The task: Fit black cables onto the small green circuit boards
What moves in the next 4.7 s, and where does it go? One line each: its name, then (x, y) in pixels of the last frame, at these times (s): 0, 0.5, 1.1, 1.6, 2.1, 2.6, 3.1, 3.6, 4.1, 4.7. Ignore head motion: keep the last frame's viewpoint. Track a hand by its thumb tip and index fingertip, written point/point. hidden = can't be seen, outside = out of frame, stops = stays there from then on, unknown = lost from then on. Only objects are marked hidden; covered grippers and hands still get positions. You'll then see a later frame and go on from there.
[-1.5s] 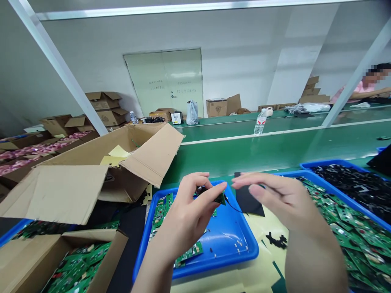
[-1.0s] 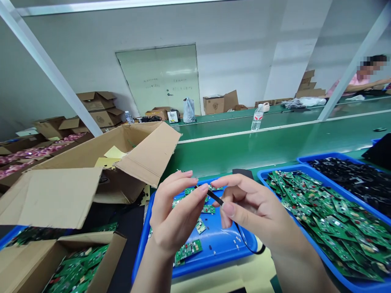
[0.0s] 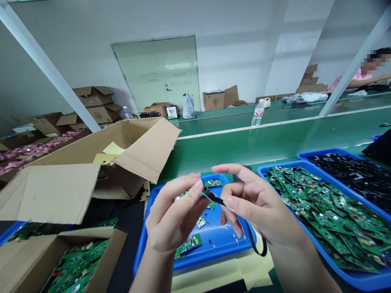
small green circuit board: (206, 195) (212, 199) (218, 195) (214, 194) (210, 198) (214, 201) (213, 205) (212, 182) (211, 186) (215, 188)
flat black cable strip: (250, 235) (256, 239) (223, 197) (217, 182) (213, 180) (223, 182) (229, 170) (233, 161) (243, 216) (247, 227)
left hand: (203, 194)/(210, 185) (209, 200)/(218, 185) (221, 211)/(224, 182) (213, 186)/(230, 177) (209, 182)/(223, 179) (215, 184)/(227, 195) (219, 189)/(222, 213) (211, 186)/(221, 180) (210, 192)/(222, 186) (210, 191)/(217, 180)
right hand: (220, 202)/(210, 174) (219, 205)/(209, 178) (227, 195)/(219, 184) (224, 189)/(215, 177) (224, 185)/(214, 184) (232, 181)/(221, 185) (229, 182)/(213, 188) (277, 188)/(267, 163) (259, 181)/(246, 164) (222, 197)/(209, 178)

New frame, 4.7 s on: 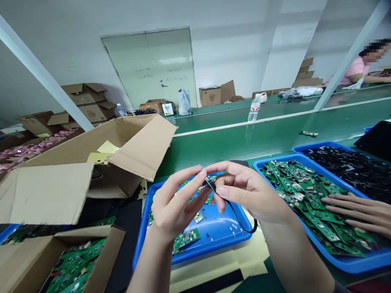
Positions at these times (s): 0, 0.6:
flat black cable strip: (240, 221) (217, 183)
left hand: (205, 187)/(211, 176) (212, 190)/(220, 177)
right hand: (216, 192)/(203, 175) (218, 188)/(207, 162)

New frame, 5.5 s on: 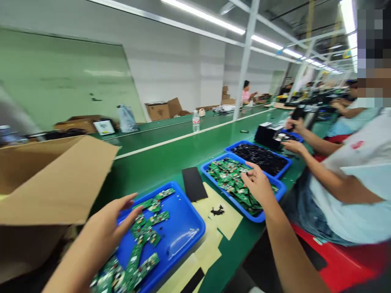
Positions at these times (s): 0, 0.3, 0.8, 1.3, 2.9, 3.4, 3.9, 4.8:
flat black cable strip: hidden hidden hidden (163, 225) (131, 233) (137, 233) (145, 224) (157, 209)
small green circuit board: (165, 194) (165, 194) (157, 197) (107, 221) (100, 233) (102, 234) (99, 242) (108, 226)
left hand: (140, 210)/(136, 203) (137, 218)/(135, 208) (134, 220)/(131, 207) (125, 212)/(125, 204) (135, 210)/(134, 218) (139, 213)/(135, 220) (139, 219)/(139, 225) (130, 206)/(139, 204)
right hand: (240, 174)/(241, 165) (174, 205)/(174, 200) (158, 202)/(160, 199) (122, 218)/(128, 222) unknown

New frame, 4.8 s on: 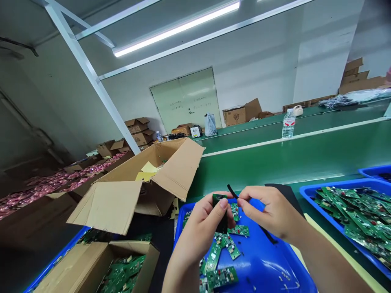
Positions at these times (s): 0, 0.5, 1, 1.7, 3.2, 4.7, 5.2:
flat black cable strip: (252, 213) (274, 237) (255, 220) (254, 218) (242, 188) (244, 180) (247, 201)
small green circuit board: (220, 212) (209, 212) (224, 220) (225, 220) (236, 216) (235, 198) (229, 192)
left hand: (231, 200)/(234, 199) (217, 196)/(224, 194) (227, 204)/(238, 191) (229, 202)/(240, 192) (241, 207)/(241, 236) (236, 201)/(209, 170) (228, 196)/(214, 175)
right hand: (238, 200)/(243, 215) (250, 208)/(256, 226) (240, 210)/(247, 226) (241, 208)/(249, 226) (245, 196)/(236, 194) (245, 198)/(240, 201) (256, 199)/(239, 195)

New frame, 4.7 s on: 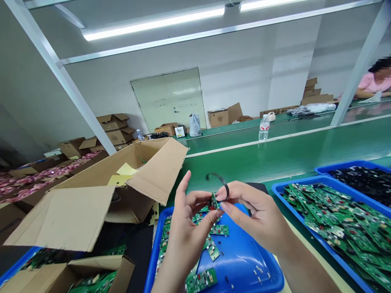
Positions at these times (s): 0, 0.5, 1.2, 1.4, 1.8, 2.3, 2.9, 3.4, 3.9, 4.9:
flat black cable strip: (224, 184) (226, 206) (249, 237) (251, 235) (262, 240) (251, 243) (235, 236) (231, 221) (231, 212) (231, 197)
small green circuit board: (215, 203) (209, 197) (210, 203) (212, 204) (217, 209) (216, 213) (221, 216) (215, 213) (216, 216) (223, 203)
left hand: (216, 206)/(190, 175) (209, 201)/(195, 180) (206, 209)/(205, 201) (207, 211)/(209, 203) (213, 215)/(219, 209) (226, 226)/(219, 206) (224, 225)/(218, 202) (217, 205)/(224, 203) (219, 202)/(227, 203) (224, 208)/(233, 203)
right hand: (224, 203)/(219, 206) (235, 203)/(218, 201) (217, 211)/(205, 194) (218, 211)/(207, 197) (220, 217)/(217, 203) (220, 213)/(222, 222) (225, 205)/(221, 213) (226, 199)/(221, 204) (229, 195)/(223, 200) (243, 200)/(232, 168)

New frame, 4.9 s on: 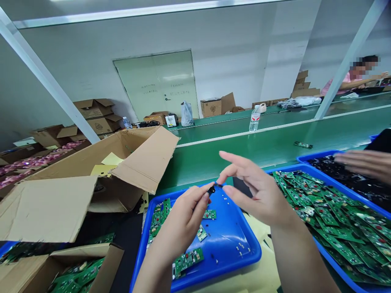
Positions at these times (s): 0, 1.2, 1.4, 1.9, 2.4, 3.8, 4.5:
flat black cable strip: (217, 185) (236, 220) (236, 221) (241, 227) (214, 194) hidden hidden
small green circuit board: (210, 191) (204, 193) (207, 196) (211, 199) (213, 196) (214, 200) (214, 205)
left hand: (209, 196)/(219, 190) (197, 193)/(202, 184) (202, 197)/(207, 186) (210, 210)/(212, 189) (210, 206)/(220, 182) (213, 200)/(221, 192) (206, 196)/(212, 183)
right hand: (228, 188)/(218, 156) (213, 203)/(204, 182) (213, 204)/(202, 184) (216, 210)/(202, 188) (215, 201)/(202, 176) (219, 201)/(198, 189) (216, 195)/(199, 182)

